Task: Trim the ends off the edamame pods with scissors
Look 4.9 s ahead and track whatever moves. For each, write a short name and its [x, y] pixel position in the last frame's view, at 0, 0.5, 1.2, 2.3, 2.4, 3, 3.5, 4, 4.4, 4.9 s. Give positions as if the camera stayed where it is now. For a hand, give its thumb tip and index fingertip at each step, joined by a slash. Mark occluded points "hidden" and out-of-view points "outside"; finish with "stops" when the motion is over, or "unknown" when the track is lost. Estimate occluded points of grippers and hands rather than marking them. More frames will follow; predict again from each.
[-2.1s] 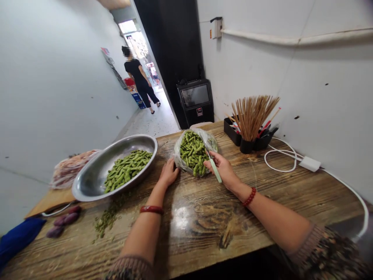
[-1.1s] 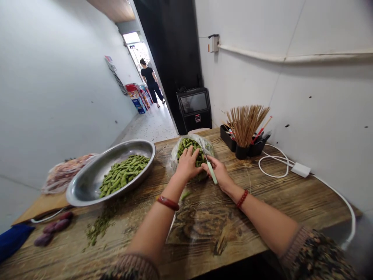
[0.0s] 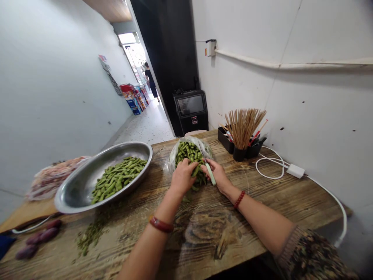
scissors with pale green handles: [207, 166] [208, 165] [207, 169] [200, 175] [202, 173] [203, 172] [203, 172] [204, 171] [197, 179] [190, 200]
loose heap of green edamame pods: [194, 173] [194, 187] [197, 189] [195, 200] [195, 199] [188, 195] [187, 196] [191, 189] [173, 192] [173, 192]
small handful of green edamame pods: hidden hidden hidden hidden hidden hidden hidden hidden [169, 199] [154, 195]
left hand: [193, 174]/[198, 164] [191, 187]/[193, 176] [195, 181]/[199, 171] [182, 199]/[189, 190] [182, 196]/[189, 188] [171, 215]/[165, 211] [183, 236]/[184, 240] [182, 190]/[185, 192] [170, 198]/[171, 201] [156, 183]/[158, 186]
right hand: [201, 166]/[202, 159] [201, 167]/[202, 158] [200, 169]/[201, 160] [195, 179]/[196, 167] [197, 177]/[198, 166] [196, 178]/[196, 167] [196, 176]/[196, 166] [197, 175]/[197, 165] [191, 187]/[190, 175] [182, 210]/[178, 203]

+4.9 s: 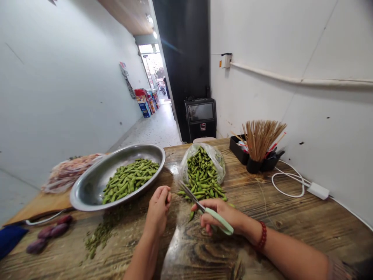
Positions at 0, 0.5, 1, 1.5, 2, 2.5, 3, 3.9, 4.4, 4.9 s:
scissors with pale green handles: [205, 209] [206, 197] [210, 193] [204, 199] [205, 202] [203, 206] [203, 207] [206, 202] [204, 203] [203, 205]
small handful of green edamame pods: [167, 200] [169, 202] [180, 201] [182, 197] [182, 195] [180, 201] [178, 203] [183, 199] [178, 197] [179, 202]
left hand: [170, 187]/[171, 190] [174, 192]/[178, 190] [184, 195]/[185, 193] [186, 196]/[189, 190] [185, 196]/[187, 195] [190, 201]/[191, 199] [191, 202]/[194, 206] [189, 202]/[188, 200] [181, 197]/[180, 194] [191, 203]/[191, 200]
right hand: [198, 219]/[192, 211] [201, 205]/[196, 199] [203, 201]/[200, 189] [198, 213]/[196, 190] [202, 216]/[199, 193] [200, 221]/[197, 195] [201, 222]/[196, 198] [204, 214]/[201, 194] [202, 218]/[199, 192] [201, 222]/[197, 195]

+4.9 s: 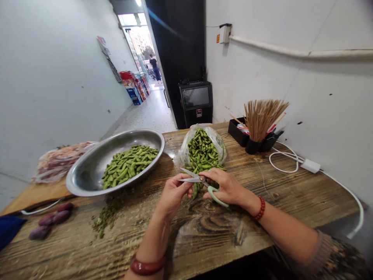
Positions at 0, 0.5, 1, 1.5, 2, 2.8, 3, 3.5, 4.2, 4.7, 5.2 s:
scissors with pale green handles: [206, 184] [207, 183] [211, 171] [211, 172] [207, 180] stops
left hand: [195, 182]/[195, 180] [194, 181]/[194, 181] [195, 189]/[193, 191] [190, 183]/[190, 184] [189, 176]/[193, 180] [197, 180]/[197, 186] [197, 181]/[197, 186] [193, 179]/[194, 178] [184, 175]/[183, 173] [189, 177]/[187, 175] [189, 177]/[187, 175]
right hand: [205, 198]/[200, 175] [206, 194]/[201, 176] [208, 181]/[207, 165] [208, 182]/[206, 167] [206, 193]/[201, 172] [205, 198]/[199, 176] [205, 198]/[200, 177] [205, 194]/[201, 176] [205, 197]/[200, 173] stops

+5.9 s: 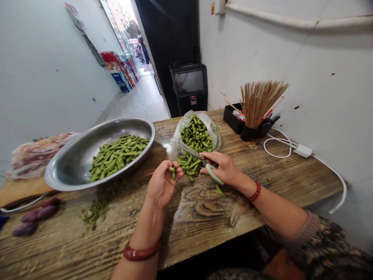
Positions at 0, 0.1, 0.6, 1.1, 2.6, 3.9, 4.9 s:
scissors with pale green handles: [205, 162] [207, 159] [204, 164] [202, 169] [201, 171] [205, 163] [202, 168]
left hand: [174, 162]/[174, 167] [180, 165]/[180, 166] [189, 175]/[190, 171] [184, 167]/[182, 169] [179, 166]/[176, 166] [190, 171]/[188, 173] [183, 166]/[183, 167]
right hand: [201, 172]/[200, 156] [202, 168]/[202, 152] [200, 173]/[198, 157] [200, 182]/[195, 161] [199, 184]/[194, 162] [200, 173]/[199, 157] [200, 181]/[195, 161]

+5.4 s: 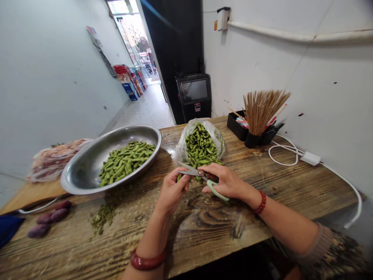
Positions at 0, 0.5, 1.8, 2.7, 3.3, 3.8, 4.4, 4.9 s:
scissors with pale green handles: [205, 178] [205, 176] [206, 176] [209, 168] [209, 169] [206, 174] stops
small handful of green edamame pods: [180, 177] [180, 177] [179, 179] [189, 175] [193, 177] [180, 173] stops
left hand: [192, 175]/[190, 173] [192, 175]/[190, 174] [188, 174]/[184, 172] [197, 174]/[199, 170] [198, 178]/[198, 178] [190, 171]/[188, 171] [193, 173]/[193, 171] [191, 174]/[189, 172]
right hand: [204, 192]/[198, 170] [204, 188]/[200, 171] [203, 189]/[200, 169] [205, 178]/[204, 161] [205, 178]/[204, 162] [204, 188]/[200, 165] [204, 191]/[199, 168] [203, 186]/[200, 169]

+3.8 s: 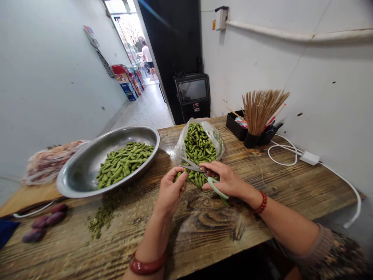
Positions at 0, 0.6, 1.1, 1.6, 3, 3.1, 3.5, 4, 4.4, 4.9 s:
scissors with pale green handles: [206, 175] [205, 177] [206, 175] [206, 175] [204, 177] [205, 177] [211, 166] [209, 168] [210, 167] [207, 174]
small handful of green edamame pods: [179, 175] [180, 177] [178, 177] [174, 178] [177, 181] [176, 180] [180, 181] [197, 183] [186, 181] [177, 178]
left hand: [189, 173]/[187, 173] [193, 174]/[192, 172] [190, 175]/[188, 173] [181, 172]/[177, 169] [184, 172]/[181, 171] [180, 171]/[178, 168] [190, 171]/[188, 176] [204, 187]/[203, 183] [196, 183]/[196, 182] [187, 173]/[186, 170]
right hand: [204, 189]/[199, 166] [203, 193]/[198, 169] [203, 188]/[200, 170] [203, 190]/[199, 166] [202, 190]/[199, 171] [203, 189]/[200, 171] [206, 176]/[206, 159] [205, 179]/[203, 162] [206, 178]/[204, 161] [204, 186]/[201, 166]

